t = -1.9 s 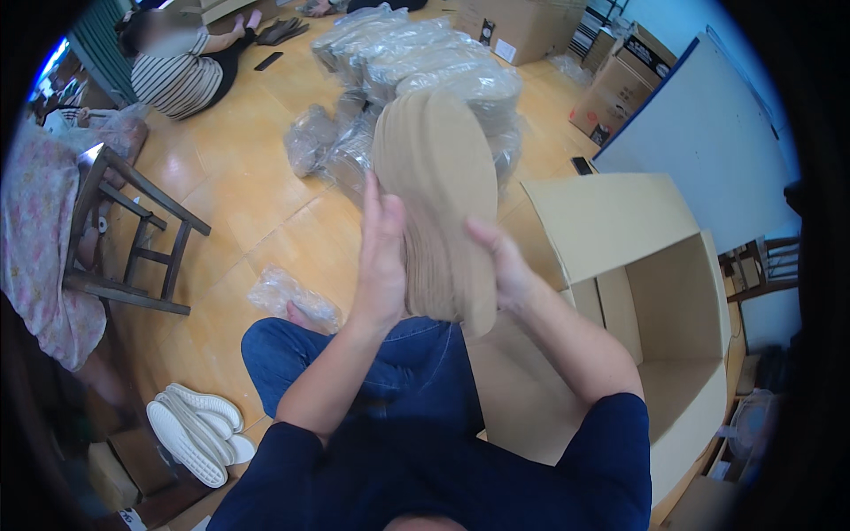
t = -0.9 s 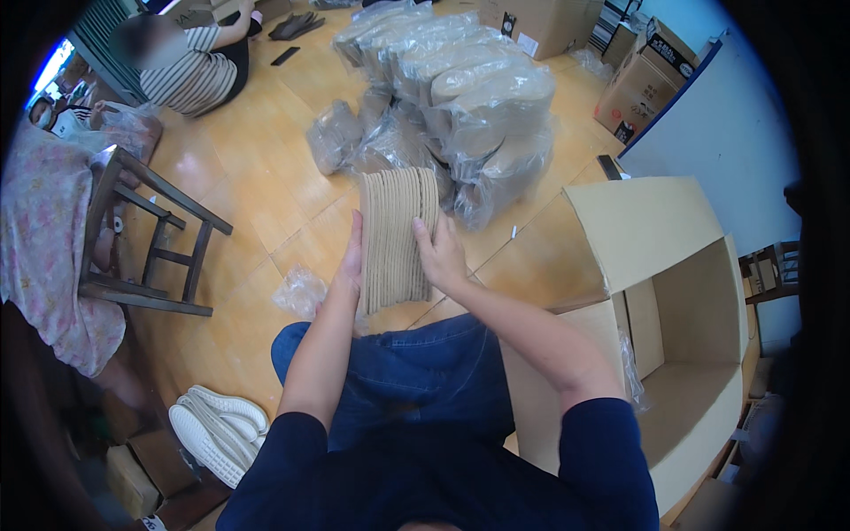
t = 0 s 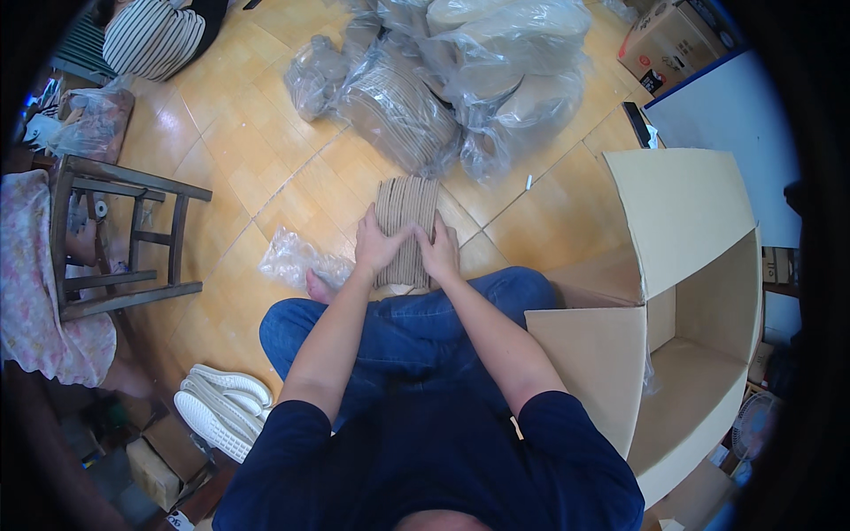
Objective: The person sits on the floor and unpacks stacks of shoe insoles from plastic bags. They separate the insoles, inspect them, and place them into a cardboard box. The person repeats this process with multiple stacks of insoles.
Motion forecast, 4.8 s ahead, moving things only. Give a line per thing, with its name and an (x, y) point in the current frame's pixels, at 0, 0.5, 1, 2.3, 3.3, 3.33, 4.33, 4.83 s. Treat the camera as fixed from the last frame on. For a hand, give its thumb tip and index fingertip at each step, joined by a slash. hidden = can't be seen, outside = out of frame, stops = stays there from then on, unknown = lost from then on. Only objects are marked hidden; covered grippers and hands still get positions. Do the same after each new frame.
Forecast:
stack of tan insoles: (405, 228) (408, 229) (414, 226) (409, 230) (422, 233) (424, 231) stops
left hand: (406, 224)/(368, 207) (419, 249)/(373, 207) (418, 247)/(374, 206) (401, 235)/(378, 207) (394, 236)/(376, 216) (395, 236)/(376, 216) (404, 247)/(404, 215) (407, 250)/(406, 218)
right hand: (418, 231)/(438, 211) (422, 227)/(440, 210) (428, 234)/(455, 213) (398, 234)/(430, 207) (422, 219)/(454, 195) (429, 216)/(458, 197) (456, 210)/(435, 206) (456, 211)/(433, 206)

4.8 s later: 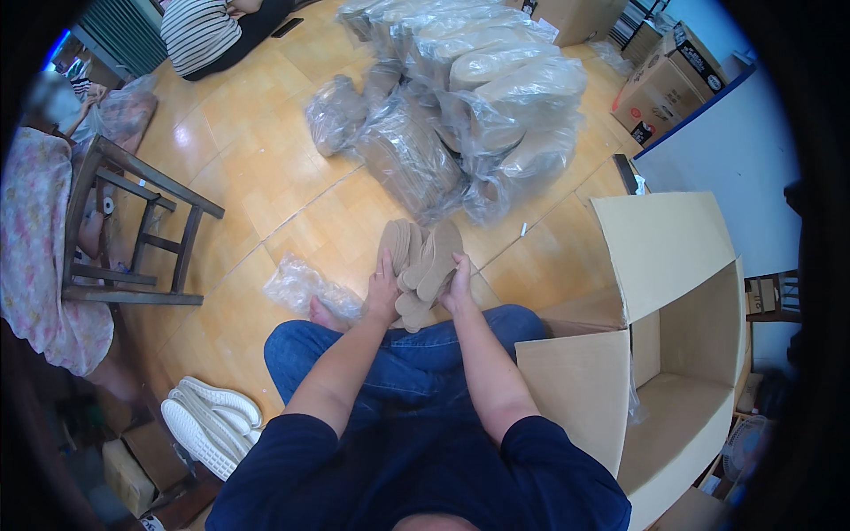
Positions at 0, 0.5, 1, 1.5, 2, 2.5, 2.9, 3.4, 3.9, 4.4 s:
stack of tan insoles: (430, 268) (429, 270) (439, 256) (414, 250) (384, 251) (483, 271) (460, 269) (459, 263) (483, 266) (483, 267)
smaller stack of tan insoles: (394, 252) (386, 253) (376, 246) (358, 247) (363, 260) (374, 285) stops
left hand: (406, 287)/(408, 257) (393, 276)/(374, 236) (385, 265)/(358, 232) (362, 248)/(322, 235) (327, 235)/(393, 206) (447, 263)/(467, 224) (431, 257)/(462, 225) (456, 258)/(444, 220) (449, 255)/(461, 223) (472, 265)/(453, 227)
right hand: (455, 252)/(434, 247) (459, 254)/(437, 246) (440, 257)/(470, 243) (435, 239)/(437, 217) (407, 213)/(413, 165) (528, 279)/(500, 254) (573, 229)/(563, 198) (560, 230)/(574, 190) (536, 240)/(538, 208) (510, 265)/(517, 223)

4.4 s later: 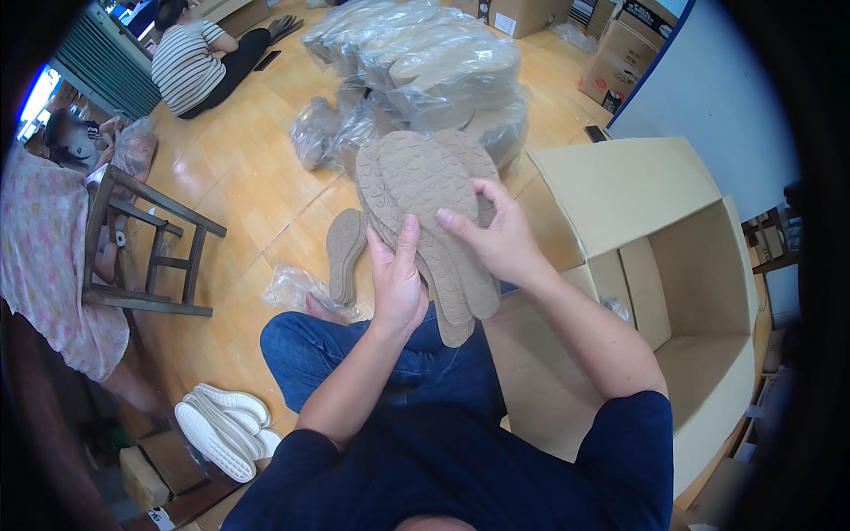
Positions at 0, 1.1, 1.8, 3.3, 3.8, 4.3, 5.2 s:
stack of tan insoles: (425, 223) (418, 224) (415, 228) (426, 211) (442, 197) (416, 223) (391, 169)
left hand: (408, 218)/(395, 193) (383, 216)/(374, 193) (369, 218)/(376, 192) (351, 218)/(371, 190) (351, 215)/(362, 189) (410, 226)/(413, 201) (381, 208)/(406, 176)
right hand: (445, 214)/(456, 183) (446, 227)/(462, 189) (464, 205)/(466, 185) (473, 184)/(480, 165) (464, 186)/(486, 161) (448, 211)/(466, 167) (500, 168)/(490, 170)

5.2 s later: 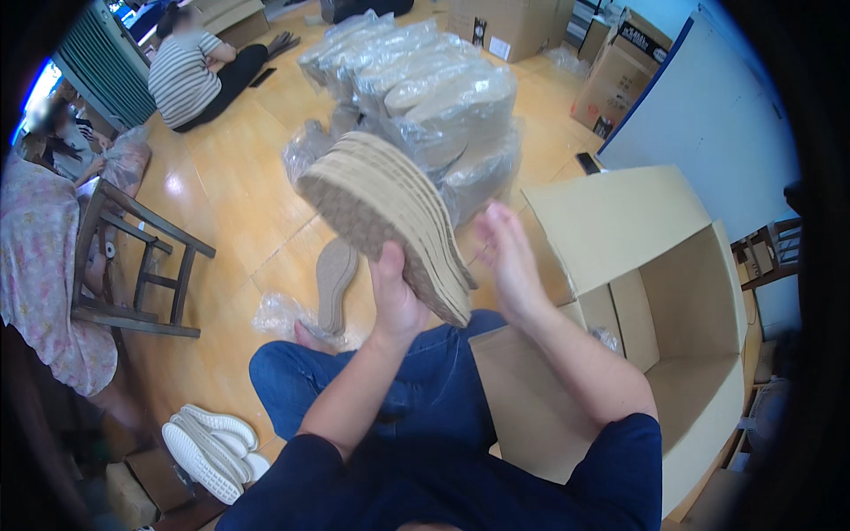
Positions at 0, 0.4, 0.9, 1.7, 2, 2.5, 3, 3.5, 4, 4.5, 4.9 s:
stack of tan insoles: (389, 223) (403, 289) (399, 293) (399, 293) hidden hidden hidden hidden hidden hidden hidden
smaller stack of tan insoles: (333, 284) (333, 284) (333, 284) (347, 275) (384, 266) (430, 285) (418, 278) (389, 278) (383, 284) (406, 278) (403, 277)
left hand: (374, 248)/(400, 213) (421, 284)/(400, 280) (392, 270)/(354, 261) (355, 261)/(333, 270) (382, 253)/(376, 232) (379, 291)/(421, 240) (392, 280)/(415, 239) (376, 280)/(395, 240) (369, 280)/(390, 239) (388, 278)/(395, 241) (386, 278)/(394, 241)
right hand: (494, 207)/(484, 206) (482, 209)/(481, 196) (471, 221)/(469, 209) (455, 235)/(449, 224) (424, 259)/(441, 215) (431, 258)/(440, 209) (432, 259)/(417, 231) (461, 235)/(463, 187) (468, 219)/(489, 179) (426, 268)/(426, 227) (429, 263)/(435, 217)

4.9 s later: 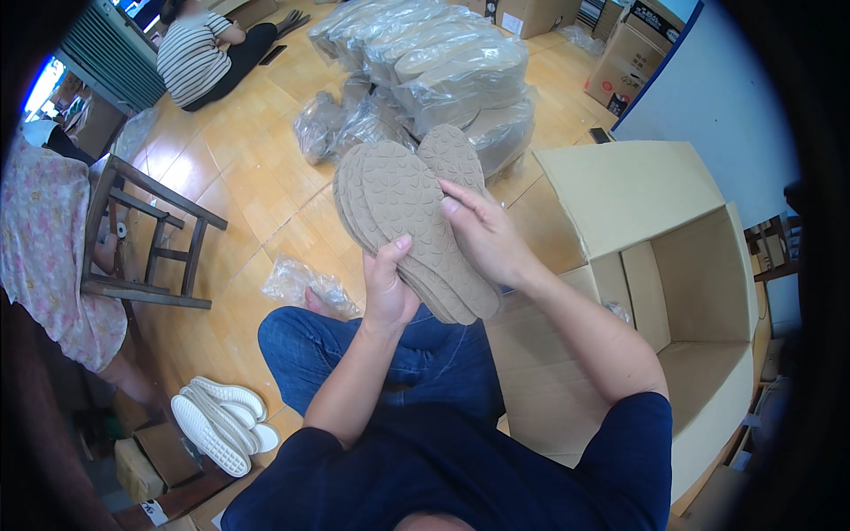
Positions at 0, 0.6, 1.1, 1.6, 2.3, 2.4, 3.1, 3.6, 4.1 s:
smaller stack of tan insoles: (410, 228) (407, 225) (403, 219) (403, 218) (413, 218) (417, 212) (432, 212) (429, 230) (377, 205)
left hand: (394, 233)/(404, 199) (398, 230)/(398, 197) (391, 224)/(394, 195) (366, 222)/(388, 193) (370, 220)/(391, 191) (383, 219)/(393, 191) (352, 216)/(387, 186) (407, 223)/(431, 202) (383, 219)/(357, 182)
right hand: (438, 221)/(445, 177) (443, 222)/(445, 172) (450, 207)/(474, 149) (468, 190)/(496, 140) (464, 188)/(501, 140) (455, 202)/(496, 148) (450, 199)/(479, 150) (454, 213)/(480, 165) (445, 211)/(462, 200)

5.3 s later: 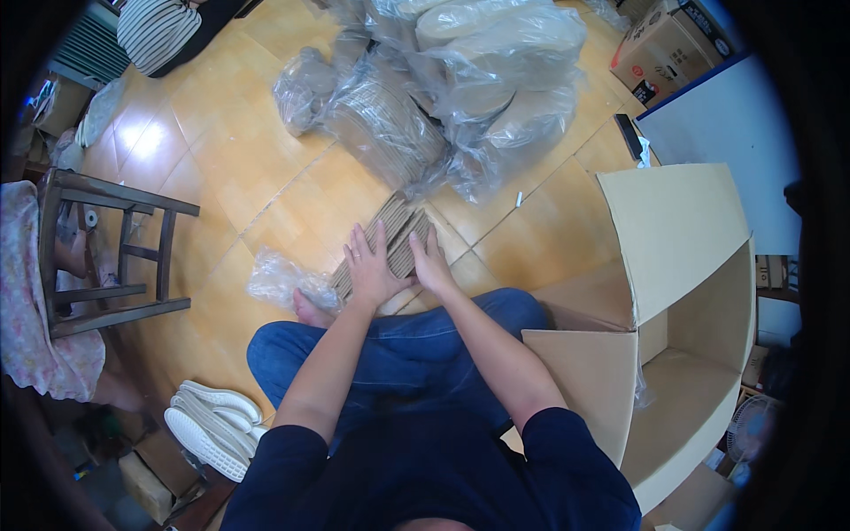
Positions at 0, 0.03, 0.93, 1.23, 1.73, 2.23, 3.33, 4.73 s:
stack of tan insoles: (393, 250) (394, 251) (390, 252) (393, 248) (353, 201) (453, 261) (418, 312) (565, 233)
left hand: (407, 276)/(378, 221) (408, 276)/(380, 220) (406, 288)/(387, 223) (395, 283)/(394, 220) (371, 236)/(283, 191) (462, 339)/(247, 302) (287, 296)/(379, 223) (343, 244)/(341, 238)
right hand: (409, 230)/(431, 222) (411, 230)/(432, 222) (415, 221)/(434, 201) (432, 215)/(432, 212) (464, 23)/(402, 35) (535, 227)/(509, 172) (527, 228)/(519, 154) (604, 227)/(517, 198)

